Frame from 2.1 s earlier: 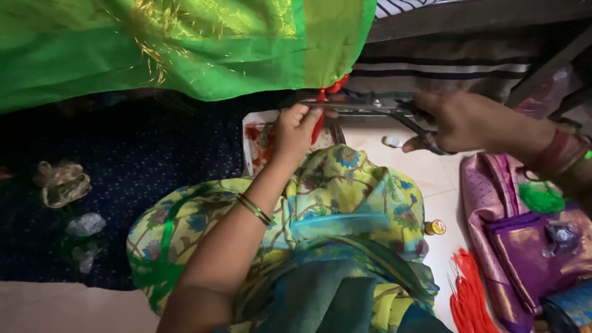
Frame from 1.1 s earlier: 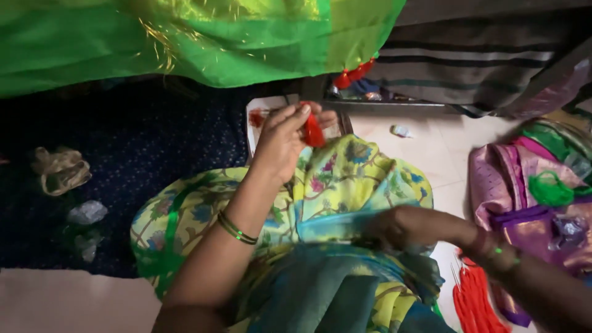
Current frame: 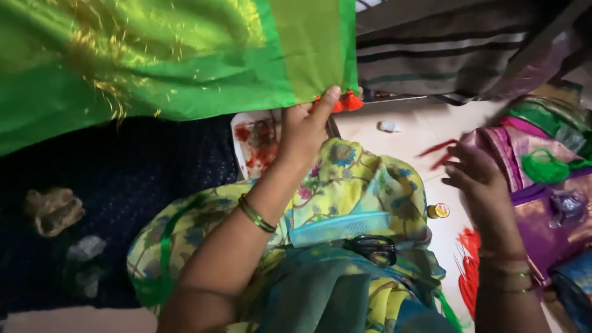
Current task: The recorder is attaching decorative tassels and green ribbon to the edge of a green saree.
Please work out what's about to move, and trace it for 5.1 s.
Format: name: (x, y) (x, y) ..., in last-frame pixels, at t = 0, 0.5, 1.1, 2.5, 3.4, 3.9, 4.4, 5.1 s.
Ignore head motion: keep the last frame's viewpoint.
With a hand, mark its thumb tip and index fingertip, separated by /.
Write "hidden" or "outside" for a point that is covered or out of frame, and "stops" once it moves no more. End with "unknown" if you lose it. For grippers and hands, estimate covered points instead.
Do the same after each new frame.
light blue comb: (339, 228) (339, 228) (339, 228) (362, 233) (412, 169) (462, 149) (380, 192) (389, 185)
red silk thread bundle: (438, 153) (352, 171) (177, 264) hidden (196, 279) stops
green silk thread bundle: (153, 290) (153, 290) (153, 290) (499, 123) (414, 173) (409, 169) (415, 172) (401, 187)
left hand: (334, 90)/(338, 78) (324, 147)/(341, 123) (167, 281)/(161, 276) (407, 133)/(410, 128) (355, 194)/(354, 197) (354, 200)/(354, 203) (364, 215)/(362, 218) (342, 217)/(340, 220)
right hand: (447, 167)/(448, 149) (366, 168)/(363, 161) (225, 233)/(223, 230) (383, 243)/(383, 227) (429, 199)/(431, 188) (460, 175)/(468, 176) (413, 208)/(423, 204) (416, 210)/(416, 198)

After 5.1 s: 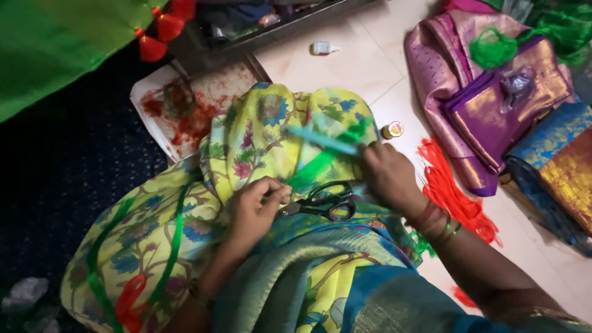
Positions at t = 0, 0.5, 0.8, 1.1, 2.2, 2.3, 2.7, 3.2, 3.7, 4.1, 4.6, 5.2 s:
light blue comb: (331, 142) (355, 113) (362, 135) (371, 103) (395, 94) (367, 114) (324, 153) (244, 226) stops
green silk thread bundle: (326, 157) (322, 157) (321, 157) (324, 152) (239, 155) (185, 167) (263, 164) (283, 114) (327, 89) (266, 136) (257, 131) (226, 153)
green saree with red tassels: (60, 42) (60, 42) (60, 42) (60, 42) (60, 42) (60, 42) (60, 42) (60, 42) (60, 42) (57, 63) (63, 72) (54, 72)
left hand: (285, 191)/(284, 194) (284, 191)/(284, 193) (276, 192)/(275, 195) (279, 194)/(280, 196) (167, 158)/(164, 159) (130, 152)/(122, 151) (262, 178)/(258, 172) (263, 171)/(260, 181) (196, 103)/(183, 79) (200, 120)/(199, 108) (202, 135)/(190, 115) (169, 105)/(171, 96)
right hand: (366, 162)/(364, 149) (375, 145)/(381, 137) (391, 142)/(392, 134) (381, 140)/(384, 140) (406, 132)/(404, 131) (399, 138)/(391, 138) (274, 173)/(261, 160) outside/(315, 1) (318, 64)/(302, 49) (239, 109)/(239, 105) (255, 107)/(247, 107) (233, 127)/(213, 133)

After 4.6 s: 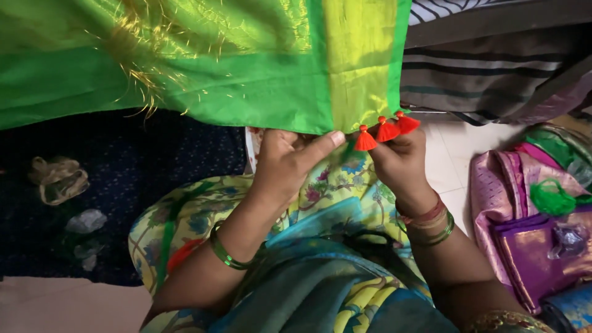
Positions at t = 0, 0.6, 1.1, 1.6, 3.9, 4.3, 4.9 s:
green silk thread bundle: (352, 155) (324, 161) (319, 156) (310, 137) hidden (429, 172) (320, 137)
green saree with red tassels: (213, 63) (207, 61) (210, 56) (209, 47) (206, 50) (215, 56) (203, 49)
left hand: (336, 139)/(333, 123) (329, 111)/(328, 106) (320, 128)/(327, 137) (317, 117)/(329, 114) (319, 114)/(333, 112) (324, 136)/(326, 130) (316, 140)/(328, 141)
right hand: (363, 138)/(357, 135) (343, 144)/(328, 142) (344, 140)/(339, 126) (337, 115)/(347, 111) unknown

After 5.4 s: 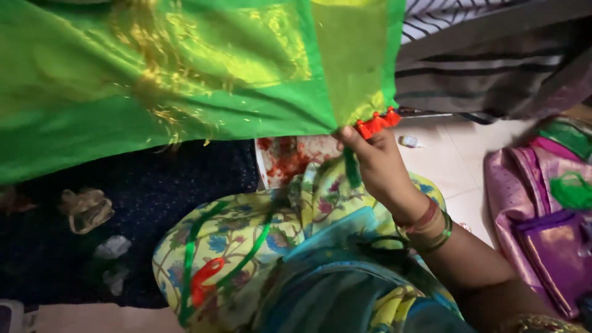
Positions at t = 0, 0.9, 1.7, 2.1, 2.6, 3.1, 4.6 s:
light blue comb: (331, 233) (331, 233) (331, 233) (328, 226) (392, 158) (402, 151) (357, 251)
green silk thread bundle: (351, 165) (344, 154) (343, 153) (330, 142) (331, 152) (336, 137) (339, 144)
green saree with red tassels: (211, 72) (229, 84) (237, 104) (235, 97) (226, 81) (226, 82) (230, 82)
left hand: (189, 297)/(195, 278) outside (351, 122)/(350, 131) (345, 110)/(341, 113) (340, 119)/(343, 124) (339, 117)/(341, 121) (339, 152)/(350, 152)
right hand: (344, 128)/(336, 138) (340, 125)/(334, 134) (348, 145)/(338, 145) (334, 238)/(320, 221) (395, 161)/(375, 144) (399, 156)/(373, 146) (371, 158)/(366, 148)

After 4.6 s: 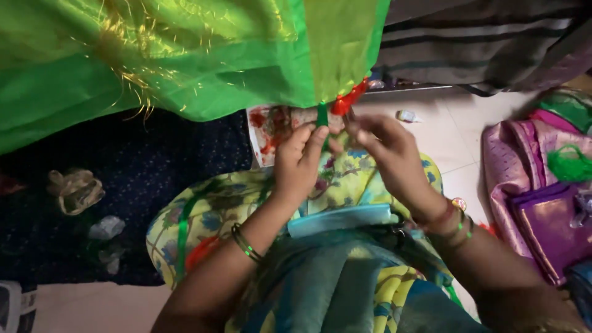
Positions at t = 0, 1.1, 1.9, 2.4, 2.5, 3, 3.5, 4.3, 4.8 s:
green silk thread bundle: (323, 122) (337, 127) (355, 150) (357, 145) (356, 144) (357, 152) (328, 154) (334, 152) (335, 125)
green saree with red tassels: (202, 57) (200, 54) (199, 56) (198, 58) (196, 59) (193, 63) (198, 54) (191, 51) (185, 51)
left hand: (323, 130)/(335, 130) (335, 135)/(323, 136) (333, 100)/(334, 91) (296, 107)/(304, 85) (325, 91)/(324, 78) (324, 111)/(322, 111) (323, 114)/(326, 110) (334, 113)/(337, 126) (332, 120)/(329, 114)
right hand: (356, 136)/(351, 125) (339, 104)/(332, 106) (376, 139)/(350, 158) (369, 154)/(355, 165) (366, 155)/(352, 167) (372, 160)/(358, 173) (324, 184)/(315, 195) (341, 114)/(333, 113) (341, 101)/(334, 98)

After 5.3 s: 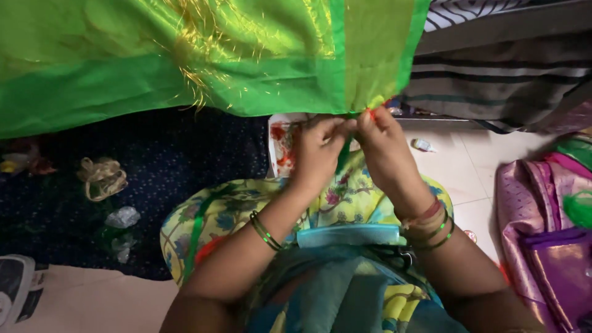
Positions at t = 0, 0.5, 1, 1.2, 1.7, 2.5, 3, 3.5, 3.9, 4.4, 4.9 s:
green silk thread bundle: (344, 153) (343, 150) (344, 146) (342, 151) (344, 145) (347, 148) (348, 154) (350, 130) (347, 164) (360, 138) (352, 157)
green saree with red tassels: (227, 57) (227, 59) (223, 59) (221, 57) (219, 56) (221, 57) (227, 49) (230, 57) (233, 63) (234, 68) (239, 63)
left hand: (350, 124)/(350, 121) (352, 115)/(354, 126) (351, 116)/(356, 117) (355, 116)/(355, 122) (357, 110)/(359, 119) (358, 112)/(365, 113) (355, 111)/(359, 115) (348, 110)/(351, 115) (358, 117)/(363, 126) (353, 113)/(358, 117) (364, 126)/(365, 134)
right hand: (364, 114)/(351, 113) (352, 129)/(348, 120) (358, 114)/(347, 111) (359, 123)/(347, 126) (389, 80)/(390, 81) (334, 63)/(338, 65) (366, 165)/(362, 163) (568, 133)/(542, 121) (358, 160)/(348, 126) (375, 177)/(374, 150) (393, 129)/(389, 121)

